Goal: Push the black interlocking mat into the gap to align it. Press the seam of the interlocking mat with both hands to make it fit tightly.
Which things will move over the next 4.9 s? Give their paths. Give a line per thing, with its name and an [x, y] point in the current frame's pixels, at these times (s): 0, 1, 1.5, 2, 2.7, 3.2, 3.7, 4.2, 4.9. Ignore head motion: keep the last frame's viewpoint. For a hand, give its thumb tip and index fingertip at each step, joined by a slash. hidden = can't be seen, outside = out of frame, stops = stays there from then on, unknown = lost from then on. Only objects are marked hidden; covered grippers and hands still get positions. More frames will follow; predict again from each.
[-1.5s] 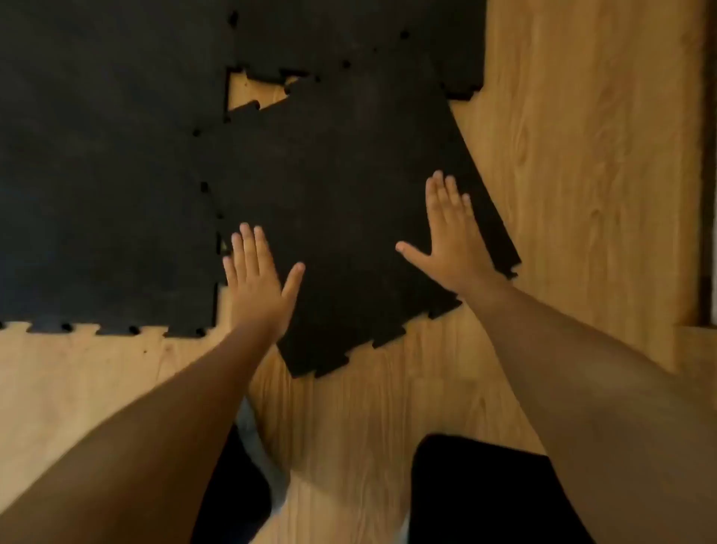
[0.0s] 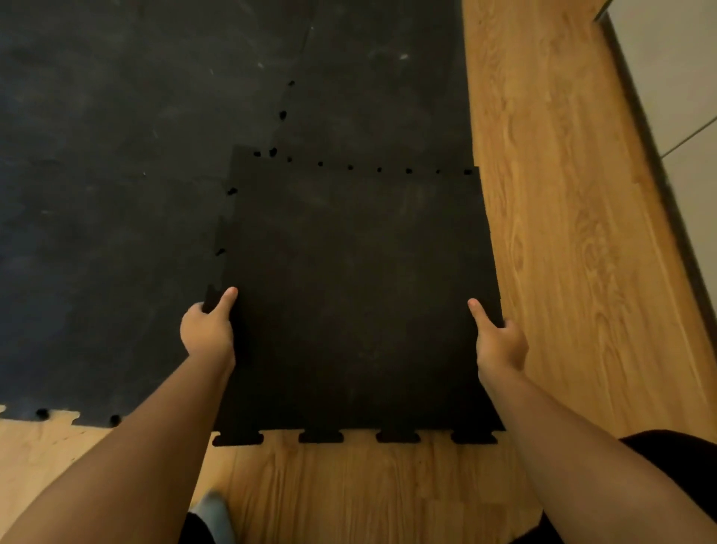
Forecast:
black interlocking mat tile: [361, 292] [365, 312] [365, 298] stops
left hand: [229, 288]/[215, 302] [242, 315]/[219, 325] [231, 329]/[203, 310] [251, 361]/[208, 339] [264, 324]/[220, 313] [283, 271]/[251, 244] [298, 258]/[261, 235] [317, 235]/[271, 210] [358, 231]/[342, 197]
right hand: [475, 302]/[500, 320] [464, 332]/[490, 336] [384, 333]/[409, 302] [223, 338]/[227, 287] [207, 321]/[225, 271] [234, 249]/[248, 208] [252, 233]/[260, 200] [262, 208]/[274, 178] [345, 217]/[368, 186]

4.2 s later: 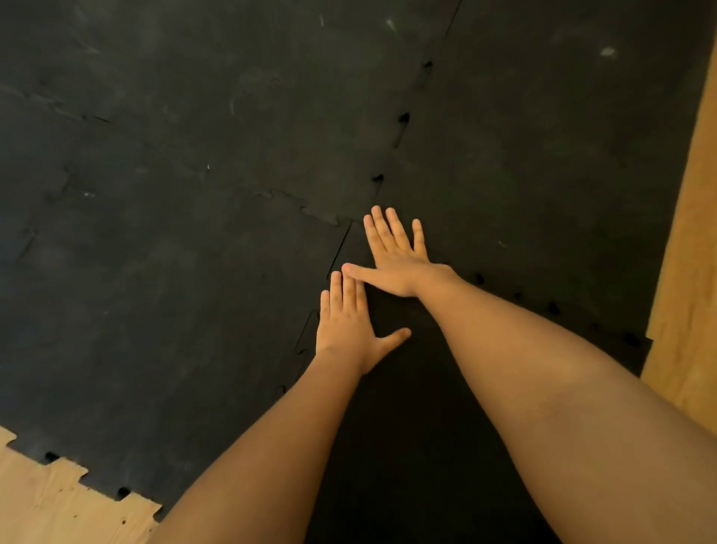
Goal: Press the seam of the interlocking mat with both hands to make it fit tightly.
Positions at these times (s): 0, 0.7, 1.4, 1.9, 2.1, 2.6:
left hand: [406, 328]/[354, 268] [462, 333]/[452, 274] [508, 356]/[511, 296] [491, 349]/[488, 293] [486, 350]/[477, 298] [501, 371]/[482, 298]
right hand: [344, 265]/[367, 215] [451, 311]/[493, 264] [539, 349]/[606, 314] [495, 383]/[557, 320] [492, 396]/[562, 320] [496, 395]/[562, 322]

